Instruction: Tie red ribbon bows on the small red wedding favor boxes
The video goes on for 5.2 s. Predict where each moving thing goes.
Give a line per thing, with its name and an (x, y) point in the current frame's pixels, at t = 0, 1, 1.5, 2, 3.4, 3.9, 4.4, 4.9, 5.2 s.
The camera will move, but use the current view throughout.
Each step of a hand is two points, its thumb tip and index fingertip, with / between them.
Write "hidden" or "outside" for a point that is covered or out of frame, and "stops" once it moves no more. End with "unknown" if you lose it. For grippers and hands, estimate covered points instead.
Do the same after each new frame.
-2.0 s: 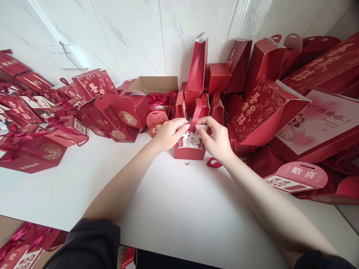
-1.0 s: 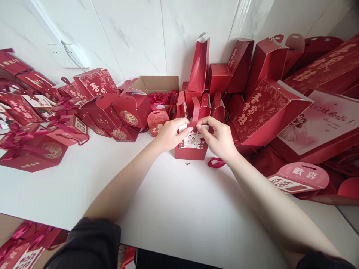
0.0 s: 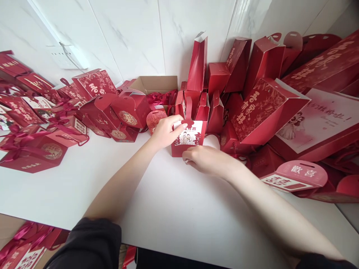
small red favor box with white cartoon couple panel: (188, 138) (189, 146) (190, 146) (190, 146) (187, 162) (187, 162) (187, 163) (189, 156) (188, 150)
red ribbon handle strap: (188, 110) (194, 112) (194, 112) (193, 115) (191, 133) (190, 134) (189, 135) (190, 131) (191, 122)
tiny metal fastener: (186, 162) (193, 131) (193, 131) (193, 128) hidden hidden hidden hidden hidden
left hand: (186, 125)/(180, 130) (189, 128)/(187, 132) (189, 129)/(187, 132) (191, 129)/(187, 133) (186, 148)/(189, 148) (188, 148)/(187, 148) (188, 147)/(189, 142) (190, 140)/(188, 141) (191, 129)/(182, 135)
right hand: (190, 160)/(191, 166) (199, 133)/(197, 131) (199, 131)/(198, 134) (197, 130)/(196, 128) (206, 126)/(201, 128) (195, 135)/(197, 137) (192, 139)/(196, 139) (195, 133)/(196, 136) (195, 132)/(197, 134)

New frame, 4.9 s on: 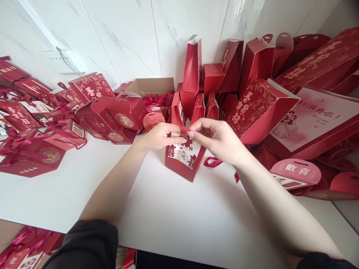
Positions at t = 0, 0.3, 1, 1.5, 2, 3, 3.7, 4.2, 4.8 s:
small red favor box with white cartoon couple panel: (184, 158) (184, 152) (185, 148) (180, 152) (181, 152) (185, 151) stops
red ribbon handle strap: (185, 132) (186, 123) (190, 121) (184, 123) (183, 126) (185, 125) stops
left hand: (186, 141)/(183, 142) (186, 130)/(178, 136) (186, 129)/(177, 129) (182, 135)/(175, 137) (176, 136)/(172, 142) (182, 135)/(175, 142) (182, 135)/(182, 139) (183, 135)/(185, 139) (183, 134)/(182, 137)
right hand: (189, 135)/(190, 137) (190, 133)/(192, 135) (194, 132)/(194, 132) (192, 137)/(182, 137) (191, 134)/(187, 131) (190, 132)/(191, 136) stops

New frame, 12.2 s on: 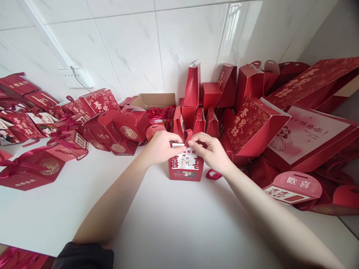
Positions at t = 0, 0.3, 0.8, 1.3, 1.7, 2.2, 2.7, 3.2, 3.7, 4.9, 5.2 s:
left hand: (185, 148)/(184, 152) (186, 150)/(183, 154) (184, 144)/(181, 147) (189, 146)/(185, 148) (188, 146)/(187, 149) (191, 144)/(190, 144) (187, 142)/(183, 149) (188, 143)/(182, 152) (188, 145)/(185, 150) (189, 146)/(191, 145) (192, 148)/(191, 145)
right hand: (190, 142)/(190, 147) (196, 140)/(196, 141) (192, 144)/(193, 145) (195, 148)/(196, 150) (195, 148)/(196, 150) (195, 147)/(197, 151) (197, 142)/(201, 138) (198, 142)/(197, 143) (196, 140)/(196, 144) (197, 146)/(196, 145) (197, 145)/(194, 143)

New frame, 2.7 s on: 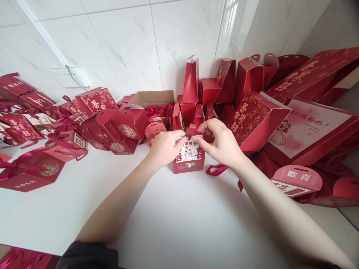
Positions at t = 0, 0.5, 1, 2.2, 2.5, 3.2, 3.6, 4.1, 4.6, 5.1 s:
left hand: (186, 138)/(183, 145) (187, 140)/(181, 148) (187, 142)/(185, 146) (188, 143)/(191, 141) (191, 144)/(190, 141) (187, 140)/(189, 141) (190, 142)/(188, 140) (188, 140)/(182, 146) (187, 141)/(188, 146) (187, 143)/(187, 148)
right hand: (196, 138)/(200, 134) (197, 138)/(196, 139) (195, 136)/(195, 140) (196, 142)/(195, 141) (196, 141)/(193, 139) (196, 140)/(194, 135) (197, 144)/(192, 139) (193, 139)/(194, 141) (195, 139)/(195, 143) (193, 142)/(197, 147)

